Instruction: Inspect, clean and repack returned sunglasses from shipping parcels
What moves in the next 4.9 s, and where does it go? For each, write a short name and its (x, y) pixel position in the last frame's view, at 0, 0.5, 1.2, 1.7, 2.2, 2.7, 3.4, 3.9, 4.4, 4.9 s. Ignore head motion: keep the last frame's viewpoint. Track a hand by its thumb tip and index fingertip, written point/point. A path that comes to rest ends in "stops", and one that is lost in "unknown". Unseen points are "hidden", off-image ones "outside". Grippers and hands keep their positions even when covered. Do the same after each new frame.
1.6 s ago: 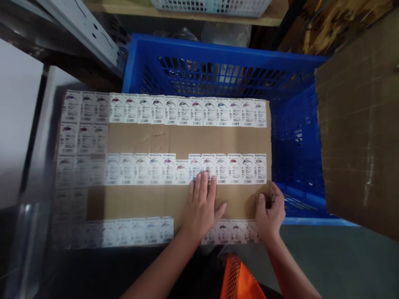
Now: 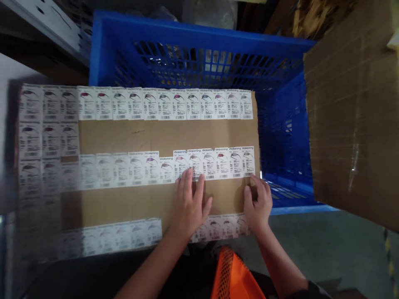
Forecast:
left hand: (209, 195)/(204, 175) (208, 196)/(203, 177) (207, 199)/(200, 180) (206, 198)/(198, 181) (205, 197)/(197, 183) (206, 197)/(197, 181) (205, 197)/(197, 179) (205, 196)/(197, 178) (206, 197)/(198, 181) (205, 197)/(198, 182)

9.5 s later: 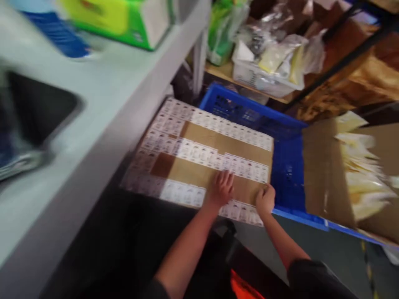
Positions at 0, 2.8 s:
right hand: (260, 185)/(264, 181) (270, 176)/(266, 179)

